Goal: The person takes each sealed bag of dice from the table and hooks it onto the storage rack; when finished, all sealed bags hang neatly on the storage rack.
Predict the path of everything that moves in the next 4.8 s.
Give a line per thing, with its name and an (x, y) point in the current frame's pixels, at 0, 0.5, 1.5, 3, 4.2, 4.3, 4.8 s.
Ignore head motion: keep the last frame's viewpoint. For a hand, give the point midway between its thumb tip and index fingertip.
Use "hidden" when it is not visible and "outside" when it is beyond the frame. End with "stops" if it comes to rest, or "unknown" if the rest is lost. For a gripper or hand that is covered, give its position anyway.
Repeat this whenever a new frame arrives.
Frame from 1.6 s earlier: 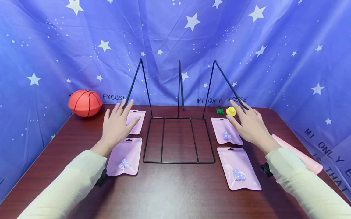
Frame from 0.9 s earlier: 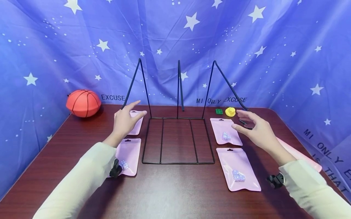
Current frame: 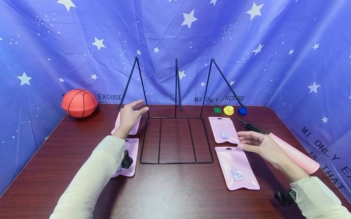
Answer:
pink sealed bag of dice: (236, 168) (236, 168) (236, 168) (237, 169) (240, 153) (240, 151) (241, 134)
right hand: (241, 141) (245, 147) (245, 157) (249, 159) (260, 149) (260, 147) (264, 132)

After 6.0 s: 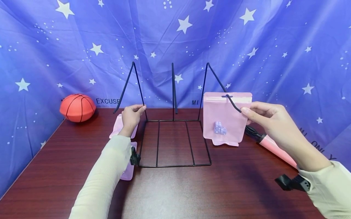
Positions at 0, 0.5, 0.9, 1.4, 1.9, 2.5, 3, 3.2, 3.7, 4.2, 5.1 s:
pink sealed bag of dice: (226, 118) (222, 109) (218, 102) (214, 96) (210, 89) (208, 84) stops
right hand: (243, 111) (238, 104) (234, 97) (230, 89) (225, 82) (222, 77) (221, 76) (221, 76) (222, 76) (228, 78) (236, 109)

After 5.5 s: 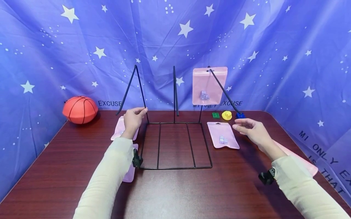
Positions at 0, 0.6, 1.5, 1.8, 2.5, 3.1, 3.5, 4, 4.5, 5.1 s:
pink sealed bag of dice: (222, 135) (222, 135) (222, 135) (221, 136) (222, 135) (225, 134) (227, 133) (228, 130) (229, 130) (232, 133)
right hand: (237, 124) (234, 130) (232, 133) (232, 134) (233, 133) (236, 132) (239, 131) (242, 130) (244, 131) (249, 134)

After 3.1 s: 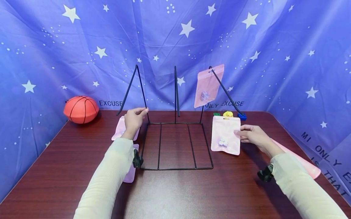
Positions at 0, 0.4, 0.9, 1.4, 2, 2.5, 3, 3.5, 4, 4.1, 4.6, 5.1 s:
pink sealed bag of dice: (226, 135) (228, 134) (230, 131) (231, 131) (234, 134) (236, 135) (234, 130) (230, 127) (224, 118) (223, 116) (221, 106) (215, 98)
right hand: (237, 132) (241, 132) (244, 131) (246, 132) (251, 135) (256, 136) (253, 130) (249, 126) (242, 118) (240, 116) (237, 106) (231, 98)

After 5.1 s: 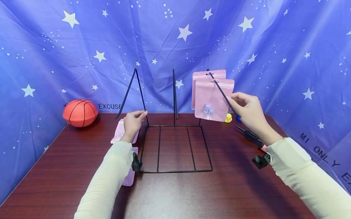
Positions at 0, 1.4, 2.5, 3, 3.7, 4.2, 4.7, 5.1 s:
pink sealed bag of dice: (213, 100) (207, 91) stops
left hand: (148, 111) (148, 111) (148, 111) (148, 111) (144, 112) (134, 117) (125, 127) (117, 139)
right hand: (229, 100) (222, 87) (223, 89) (222, 90) (224, 96) (226, 105) (222, 116) (213, 118)

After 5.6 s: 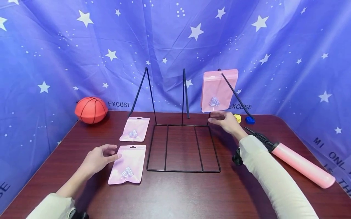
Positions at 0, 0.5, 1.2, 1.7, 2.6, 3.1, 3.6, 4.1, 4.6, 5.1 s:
pink sealed bag of dice: (128, 164) (125, 163) (128, 160) (130, 160) (139, 161) hidden hidden (140, 132) (144, 124) (144, 115)
left hand: (120, 153) (120, 157) (121, 162) (123, 159) (128, 160) (128, 152) (121, 138) (121, 129) (122, 126) (128, 113)

